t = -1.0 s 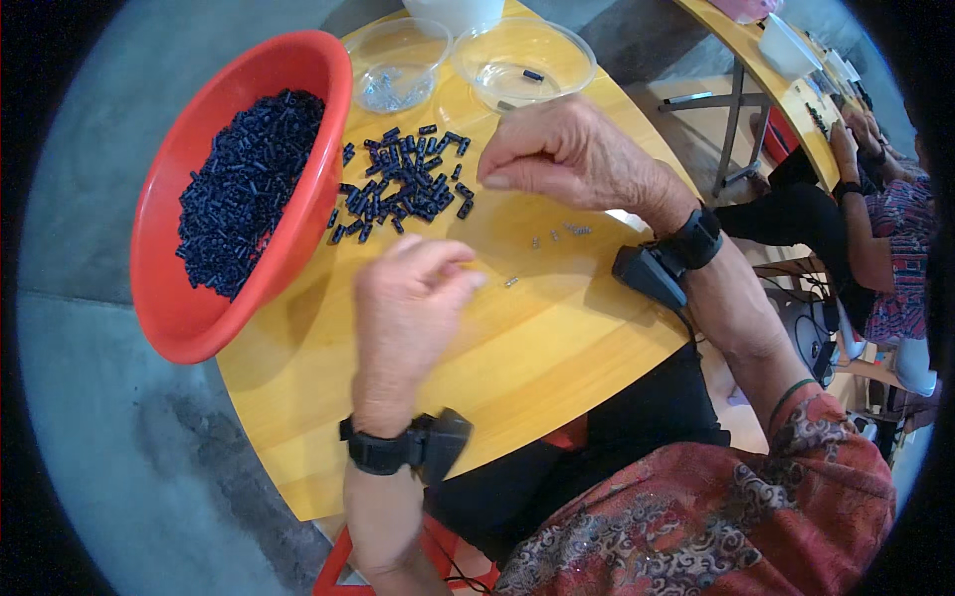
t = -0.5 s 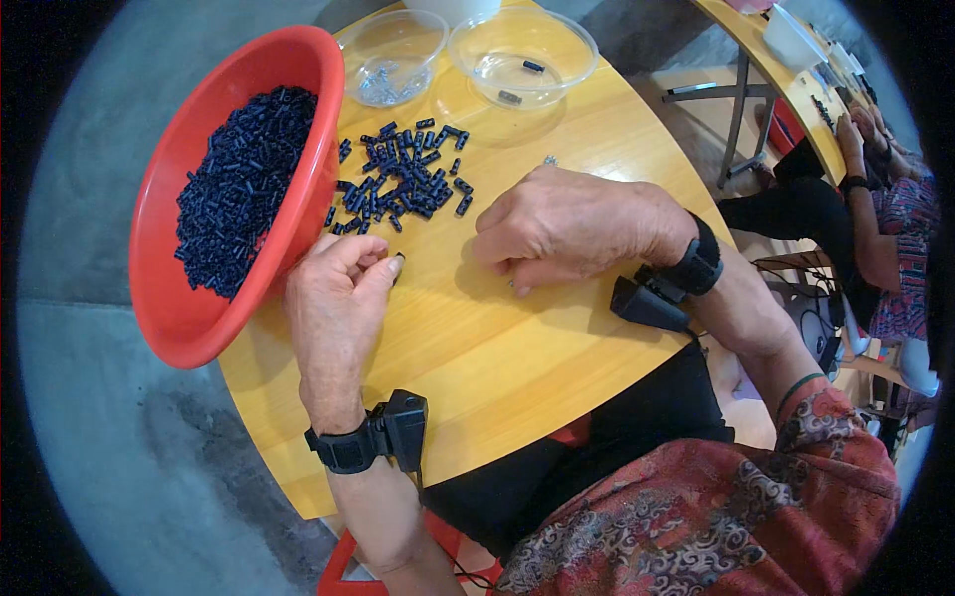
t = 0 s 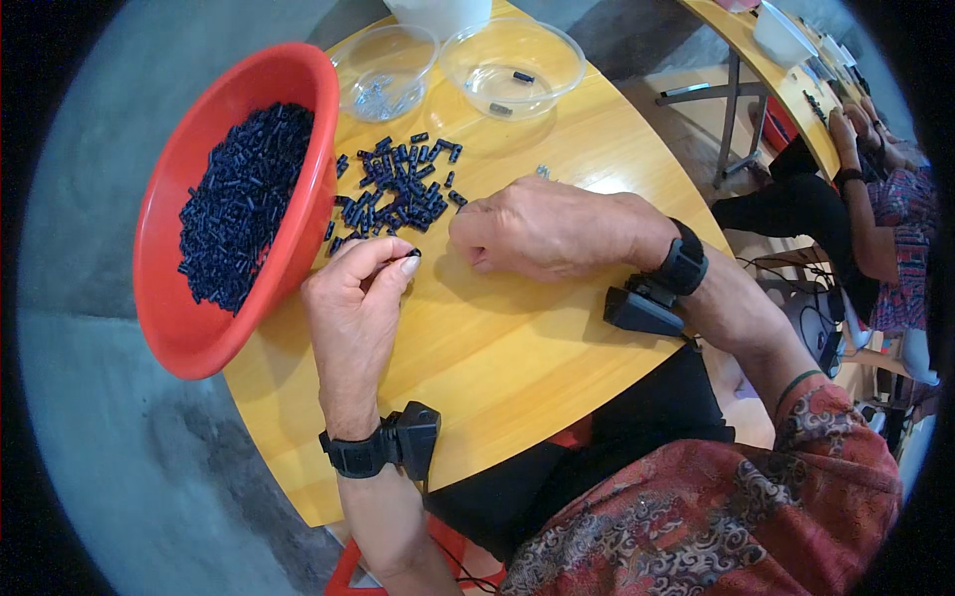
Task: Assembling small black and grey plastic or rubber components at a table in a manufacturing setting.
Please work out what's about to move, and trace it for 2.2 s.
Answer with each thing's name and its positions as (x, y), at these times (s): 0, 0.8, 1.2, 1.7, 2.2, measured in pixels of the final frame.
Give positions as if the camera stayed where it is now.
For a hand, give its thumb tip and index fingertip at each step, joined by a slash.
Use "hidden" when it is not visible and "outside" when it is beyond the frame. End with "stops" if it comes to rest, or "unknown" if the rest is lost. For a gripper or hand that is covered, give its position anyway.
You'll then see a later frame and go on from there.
small black cylindrical component: (413, 253) (378, 332) (378, 332) hidden hidden
left hand: (404, 265)/(406, 252) (351, 240)/(352, 220) (358, 238)/(356, 221) (384, 229)/(380, 213) (402, 243)/(400, 222)
right hand: (490, 264)/(491, 247) (467, 228)/(461, 221) (406, 307)/(400, 290) (458, 356)/(449, 344) (441, 403)/(425, 396)

